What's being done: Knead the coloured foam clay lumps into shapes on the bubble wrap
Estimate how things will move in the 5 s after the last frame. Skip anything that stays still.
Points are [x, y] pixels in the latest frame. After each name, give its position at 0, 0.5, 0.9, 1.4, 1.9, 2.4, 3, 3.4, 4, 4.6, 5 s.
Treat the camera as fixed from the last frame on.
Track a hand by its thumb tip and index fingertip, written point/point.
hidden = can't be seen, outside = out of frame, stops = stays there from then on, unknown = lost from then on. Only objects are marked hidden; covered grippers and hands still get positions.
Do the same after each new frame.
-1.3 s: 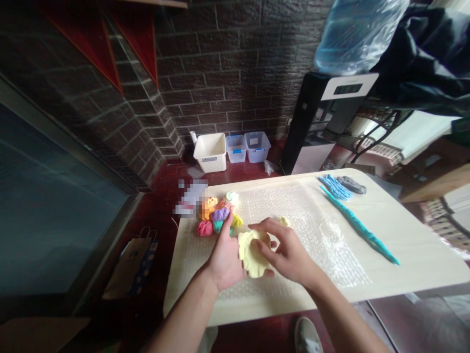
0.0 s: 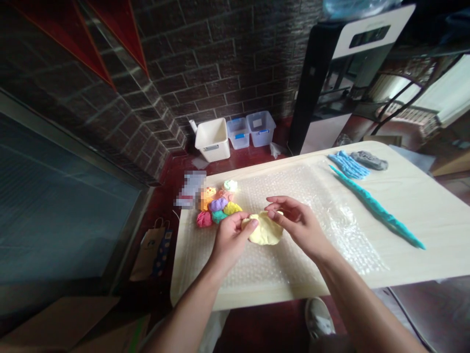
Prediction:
left hand: [262, 219]/[259, 220] [259, 220]/[259, 220] [259, 219]/[257, 219] [258, 218]/[257, 218] [259, 220]/[257, 217] [260, 220]/[258, 213] [259, 219]/[257, 216] [261, 221]/[257, 217] [259, 219]/[258, 215] [261, 220]/[257, 218] [261, 221]/[253, 207]
right hand: [268, 212]/[267, 204] [261, 219]/[261, 225] [261, 219]/[260, 224] [263, 221]/[261, 221] [261, 220]/[258, 220] [264, 217]/[266, 219] [263, 221]/[260, 220] [262, 220]/[258, 221] [264, 218]/[262, 220] [262, 222]/[259, 225] [266, 216]/[264, 219]

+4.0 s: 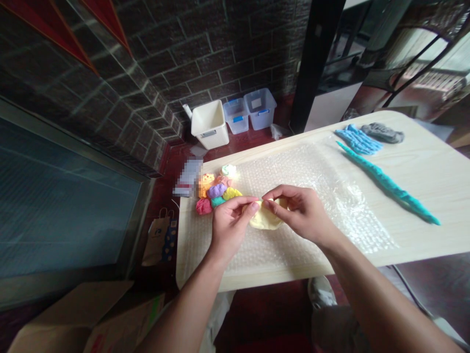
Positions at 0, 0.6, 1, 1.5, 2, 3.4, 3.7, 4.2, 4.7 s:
left hand: [259, 203]/[259, 199] [262, 204]/[258, 202] [262, 205]/[253, 191] [259, 203]/[257, 199] [261, 204]/[260, 200] [262, 205]/[252, 193] [260, 203]/[257, 200] [254, 199]/[254, 198] [263, 204]/[261, 205]
right hand: [265, 202]/[263, 204] [263, 206]/[260, 210] [267, 199]/[264, 202] [265, 204]/[261, 207] [263, 204]/[259, 207] [264, 208]/[255, 207] [265, 206]/[260, 192] [266, 206]/[260, 197] [265, 203]/[261, 203]

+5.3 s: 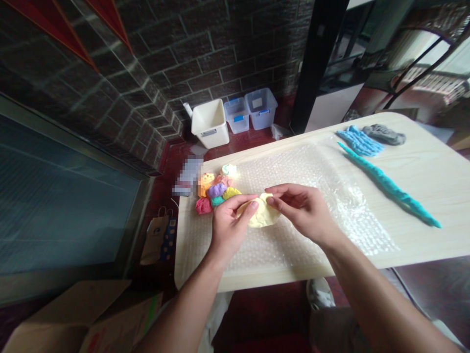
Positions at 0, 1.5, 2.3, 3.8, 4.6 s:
flattened pale yellow clay disc: [260, 211] [265, 221] [265, 217] [266, 219] [261, 215]
left hand: [258, 203]/[258, 197] [264, 206]/[262, 206] [261, 207]/[262, 206] [265, 207]/[262, 203] [258, 200]/[256, 199]
right hand: [268, 199]/[265, 194] [263, 205]/[257, 205] [265, 206]/[258, 210] [263, 204]/[263, 207] [263, 204]/[260, 202]

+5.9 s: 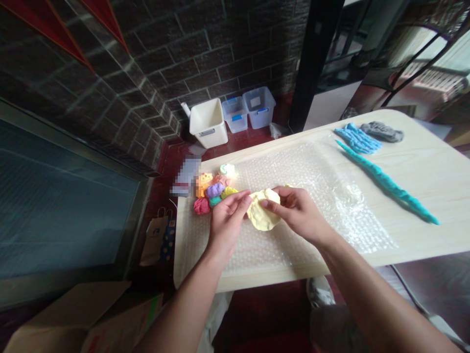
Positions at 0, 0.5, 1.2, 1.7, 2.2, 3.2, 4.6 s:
flattened pale yellow clay disc: [264, 210] [266, 213] [263, 219] [255, 218] [258, 215] [261, 218] [255, 212]
left hand: [254, 197]/[253, 193] [259, 202]/[259, 197] [260, 204]/[259, 206] [255, 199]/[257, 203] [255, 199]/[256, 202] [257, 201]/[257, 206] [252, 197]/[256, 197]
right hand: [259, 205]/[262, 207] [259, 205]/[265, 213] [257, 206]/[259, 206] [258, 206]/[260, 206] [258, 202]/[259, 203] [256, 207]/[256, 205] [258, 202]/[257, 199]

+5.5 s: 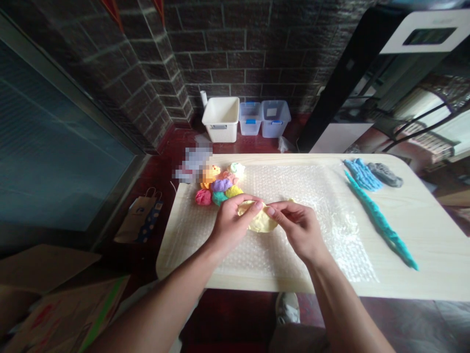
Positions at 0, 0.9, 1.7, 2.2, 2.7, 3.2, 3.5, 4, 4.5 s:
flattened pale yellow clay disc: [259, 217] [258, 214] [264, 212] [283, 197] [236, 209] [192, 220] [179, 216] [173, 220] [214, 250]
left hand: [264, 202]/[263, 202] [263, 200]/[261, 198] [261, 198]/[263, 208] [247, 191]/[250, 192] [214, 174]/[253, 173] [176, 179]/[214, 172] [170, 181]/[200, 177] [161, 179]/[194, 178] [209, 203]/[246, 200]
right hand: [267, 210]/[264, 210] [272, 209]/[269, 209] [278, 202]/[270, 201] [289, 194]/[288, 194] [228, 227]/[227, 191] [180, 208]/[187, 179] [161, 203]/[165, 178] [151, 205]/[158, 179] [185, 228]/[198, 192]

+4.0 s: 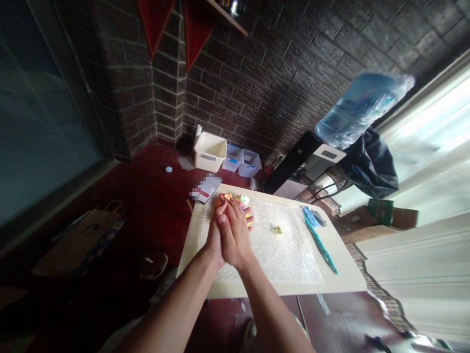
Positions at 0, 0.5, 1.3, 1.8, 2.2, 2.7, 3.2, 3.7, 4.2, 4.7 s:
flattened pale yellow clay disc: [232, 228] [266, 248] [251, 229] [288, 258] [306, 252] [294, 242] [296, 249] [293, 253] [294, 254] [289, 251]
left hand: [228, 199]/[246, 202] [269, 218]/[280, 220] [245, 207]/[259, 201] [290, 236]/[299, 234] [308, 250]/[302, 247] [289, 230]/[293, 233] [300, 238]/[297, 241] [298, 241]/[294, 244] [303, 243]/[295, 241] [295, 238]/[290, 238]
right hand: [222, 216]/[218, 198] [257, 231]/[251, 211] [347, 284]/[323, 273] [300, 256]/[290, 255] [311, 250]/[305, 255] [302, 255]/[300, 241] [302, 240]/[298, 241] [297, 240]/[294, 242] [299, 239]/[296, 242] [297, 241]/[292, 237]

